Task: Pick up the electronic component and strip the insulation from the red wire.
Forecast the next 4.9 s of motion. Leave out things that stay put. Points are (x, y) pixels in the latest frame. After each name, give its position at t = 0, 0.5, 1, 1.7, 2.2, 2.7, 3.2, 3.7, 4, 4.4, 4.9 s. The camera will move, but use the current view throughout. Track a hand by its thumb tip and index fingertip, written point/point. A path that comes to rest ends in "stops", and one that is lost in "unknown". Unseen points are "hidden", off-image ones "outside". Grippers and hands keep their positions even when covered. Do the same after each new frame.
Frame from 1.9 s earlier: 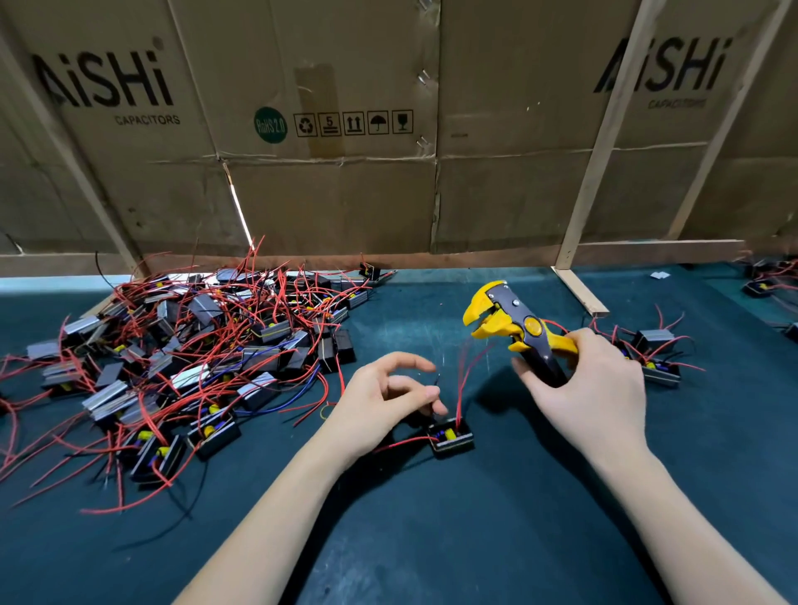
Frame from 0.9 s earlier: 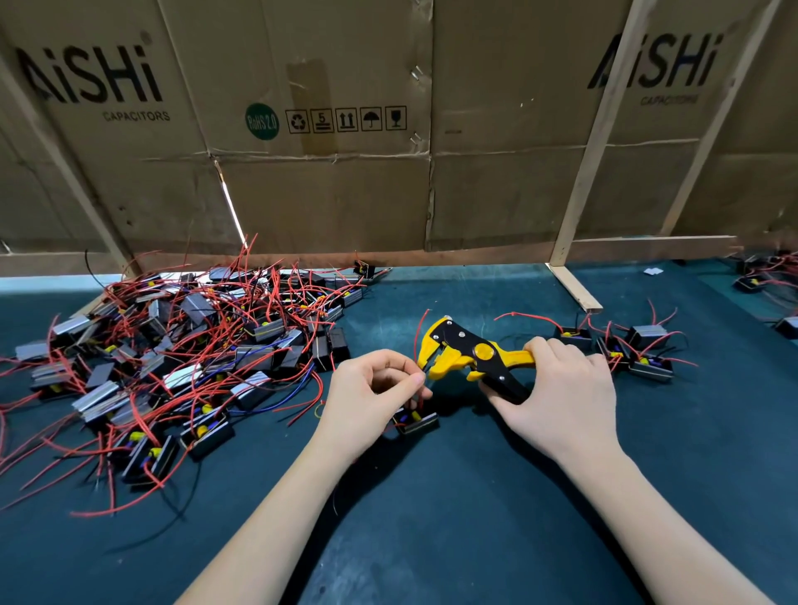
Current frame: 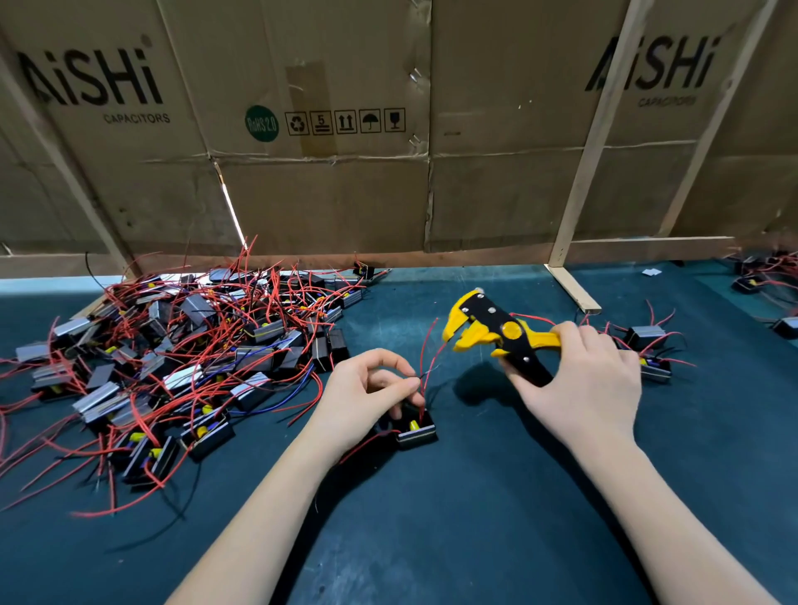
yellow and black wire stripper: (510, 332) (517, 331) (505, 337) (481, 350) (477, 353) (522, 322) (512, 332) (521, 328) (513, 332) (525, 331) (498, 355)
black component with red wires: (414, 428) (442, 404) (400, 435) (391, 434) (392, 436) (483, 411) hidden hidden hidden hidden hidden
black component with red wires: (338, 346) (338, 346) (338, 346) (338, 346) (338, 346) (338, 346) (339, 351) (402, 369) (401, 370) (397, 386) (393, 393)
left hand: (412, 382)/(411, 379) (422, 426)/(440, 401) (424, 376)/(440, 374) (408, 388)/(405, 418) (407, 392)/(402, 422) (425, 395)/(449, 371) (340, 363)/(338, 332) (407, 380)/(410, 382) (395, 387)/(397, 363) (362, 362)/(371, 349) (410, 376)/(406, 387)
right hand: (504, 358)/(560, 350) (511, 361)/(564, 353) (500, 365)/(555, 354) (482, 375)/(532, 364) (494, 399)/(534, 393) (513, 352)/(561, 340) (486, 373)/(491, 376) (493, 357)/(506, 370) (487, 355)/(514, 373) (505, 353)/(533, 373) (491, 385)/(535, 377)

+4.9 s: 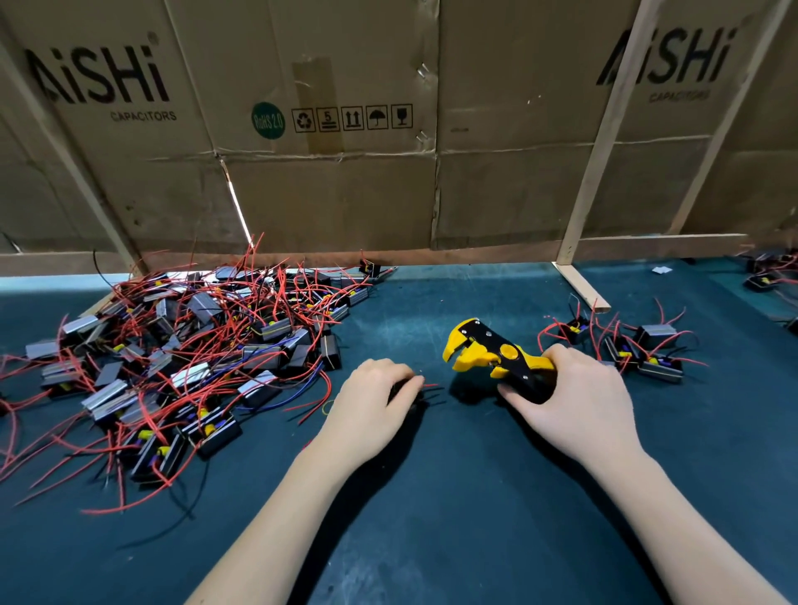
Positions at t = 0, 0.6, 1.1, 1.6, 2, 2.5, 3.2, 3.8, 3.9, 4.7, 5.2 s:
yellow and black wire stripper: (507, 354) (508, 357) (508, 357) (492, 363) (489, 365) (500, 358) (512, 357) (501, 359) (501, 359) (497, 359) (492, 359)
black component with red wires: (401, 392) (415, 408) (406, 394) (409, 396) (407, 396) (407, 398) (397, 400) (403, 393) stops
left hand: (418, 375)/(414, 386) (421, 376)/(414, 384) (417, 374)/(414, 388) (427, 381)/(421, 394) (425, 382)/(419, 394) (427, 385)/(417, 396) (433, 404)/(422, 414) (430, 382)/(425, 397) stops
right hand: (500, 385)/(545, 377) (508, 390)/(554, 377) (506, 389)/(553, 378) (496, 400)/(538, 385) (493, 402)/(536, 394) (501, 390)/(544, 373) (512, 387)/(554, 369) (510, 397)/(552, 381) (510, 396)/(552, 383) (499, 396)/(542, 378) (499, 393)/(539, 384)

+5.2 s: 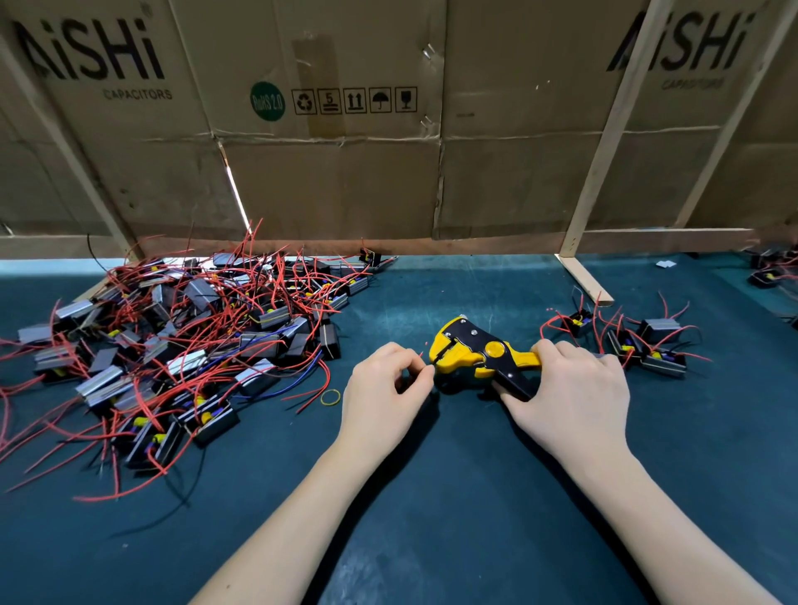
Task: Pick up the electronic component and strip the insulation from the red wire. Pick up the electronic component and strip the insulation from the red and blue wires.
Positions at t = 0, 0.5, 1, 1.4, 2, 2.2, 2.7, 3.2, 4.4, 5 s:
yellow and black wire stripper: (494, 351) (495, 348) (543, 320) (559, 308) (554, 319) (591, 312) (536, 326) (527, 329) (497, 353) (529, 326)
black component with red wires: (405, 383) (405, 383) (475, 394) (629, 381) stops
black component with red, blue and black wires: (329, 341) (329, 341) (329, 341) (335, 342) (344, 344) (347, 345) (401, 359) (397, 318) (420, 395) (420, 401)
left hand: (428, 370)/(423, 387) (430, 371)/(423, 387) (469, 392)/(449, 334) (361, 346)/(352, 312) (353, 359)/(352, 335) (352, 360)/(340, 325) (394, 381)/(405, 337) (367, 330)/(382, 302) (413, 376)/(412, 349) (433, 379)/(435, 369)
right hand: (499, 385)/(541, 377) (503, 385)/(544, 384) (528, 353)/(573, 346) (539, 339)/(520, 363) (540, 332)/(509, 364) (558, 320)/(534, 348) (512, 351)/(496, 372) (505, 360)/(491, 375) (489, 398)/(480, 381) (509, 361)/(514, 374)

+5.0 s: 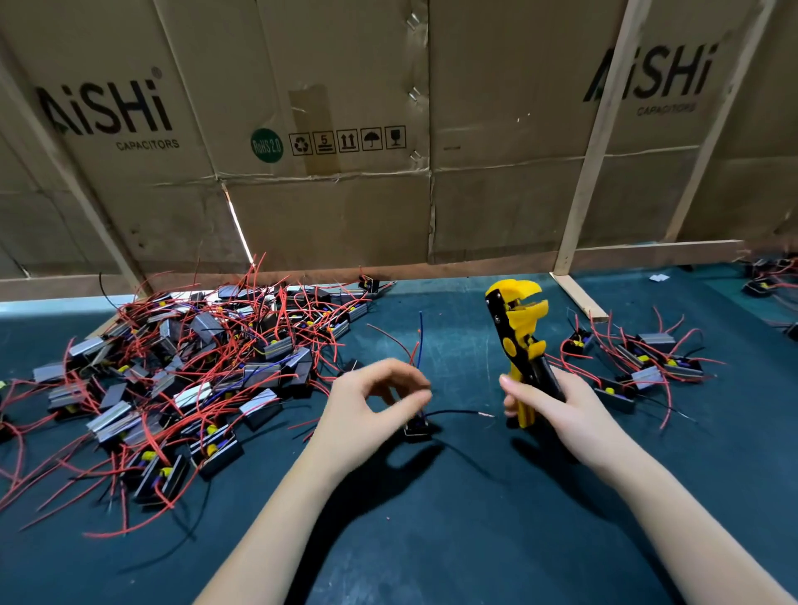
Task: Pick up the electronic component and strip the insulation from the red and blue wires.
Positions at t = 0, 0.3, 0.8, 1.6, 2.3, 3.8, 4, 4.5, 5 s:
yellow and black wire stripper: (520, 348) (517, 350) (513, 351) (504, 354) (502, 361) (520, 352) (510, 356) (515, 343) (509, 350)
black component with red, blue and black wires: (418, 425) (396, 413) (400, 411) (407, 413) (407, 415) (387, 403) (394, 405) (403, 445) (412, 456)
left hand: (430, 404)/(431, 394) (438, 398)/(443, 398) (428, 394)/(433, 410) (429, 404)/(428, 421) (429, 406)/(430, 423) (413, 397)/(410, 388) (417, 395)/(417, 395) (418, 387)/(416, 373) (426, 389)/(421, 397)
right hand: (502, 383)/(509, 395) (499, 384)/(526, 374) (512, 383)/(562, 369) (514, 379)/(556, 367) (519, 387)/(551, 370) (517, 381)/(559, 366) (512, 386)/(550, 368) (521, 371)/(556, 349) (522, 377)/(556, 357)

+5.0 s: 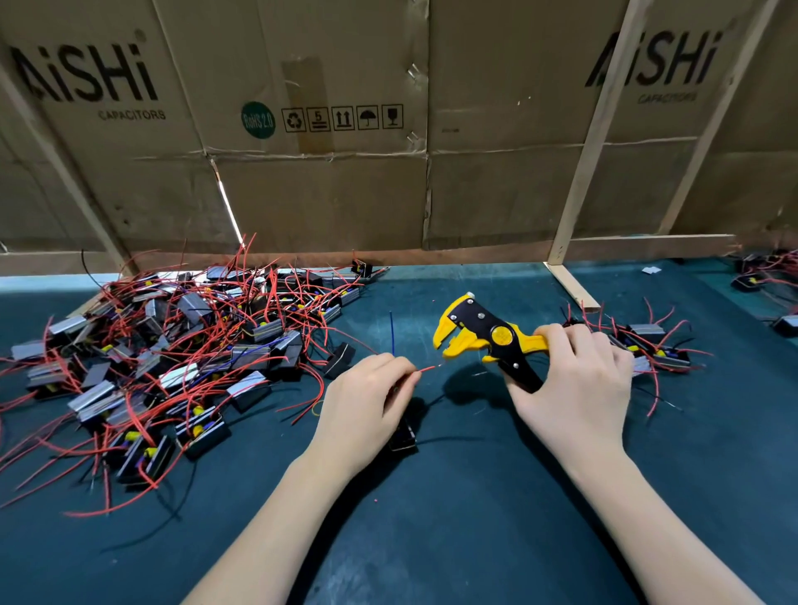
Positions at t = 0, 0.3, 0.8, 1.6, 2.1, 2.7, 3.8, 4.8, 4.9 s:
yellow and black wire stripper: (501, 337) (496, 345) (484, 348) (482, 349) (487, 347) (502, 344) (481, 355) (548, 319) (557, 309)
black component with red, blue and black wires: (401, 440) (400, 440) (401, 441) (399, 443) (401, 442) (394, 449) (391, 451) (397, 422) (407, 420)
left hand: (417, 374)/(412, 382) (413, 371)/(408, 386) (412, 371)/(406, 392) (412, 372)/(405, 389) (419, 368)/(407, 389) (412, 380)/(398, 400) (411, 382)/(395, 401) (404, 383)/(357, 398) (411, 404)/(367, 416)
right hand: (513, 364)/(548, 345) (512, 367)/(547, 354) (494, 372)/(530, 353) (494, 371)/(528, 361) (499, 387)/(531, 391) (516, 371)/(553, 355) (496, 386)/(527, 375) (526, 341)/(555, 349) (532, 333)/(554, 348)

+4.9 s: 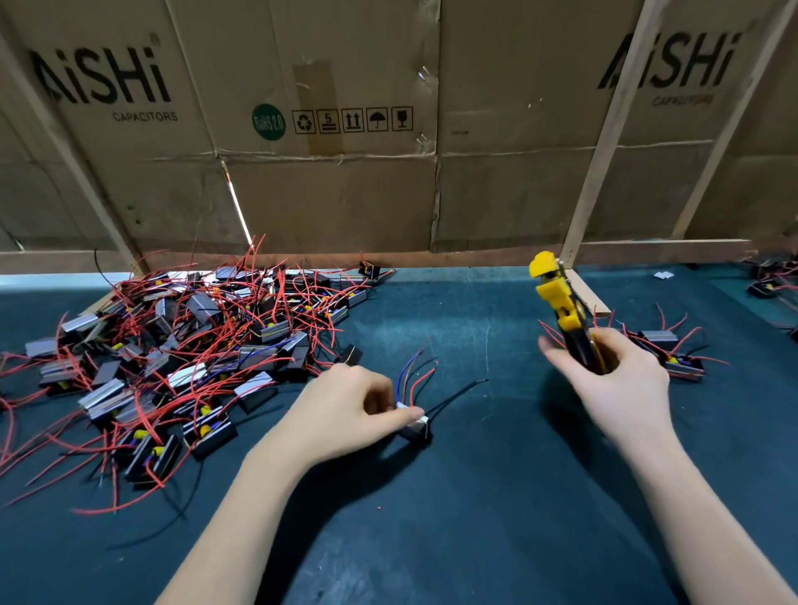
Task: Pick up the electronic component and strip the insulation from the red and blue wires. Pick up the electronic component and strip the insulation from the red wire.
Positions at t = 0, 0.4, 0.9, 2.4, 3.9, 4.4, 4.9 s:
yellow and black wire stripper: (567, 314) (567, 311) (530, 334) (510, 347) (497, 355) (496, 356) (516, 346)
black component with red, blue and black wires: (414, 424) (504, 361) (504, 361) (504, 361) (504, 361) (504, 361) hidden
black component with red wires: (349, 357) (349, 357) (405, 386) (389, 383) (397, 394) (396, 394) (385, 388)
left hand: (418, 408)/(373, 419) (435, 392)/(438, 362) (395, 399)/(404, 395) (405, 372)/(415, 353) (424, 379)/(424, 388) (423, 380)/(425, 389) (420, 368)/(414, 385)
right hand: (542, 338)/(564, 354) (554, 327)/(519, 363) (514, 345)/(497, 372) (500, 381)/(534, 369) (505, 389)/(537, 366) (501, 392)/(541, 396) (510, 378)/(548, 360)

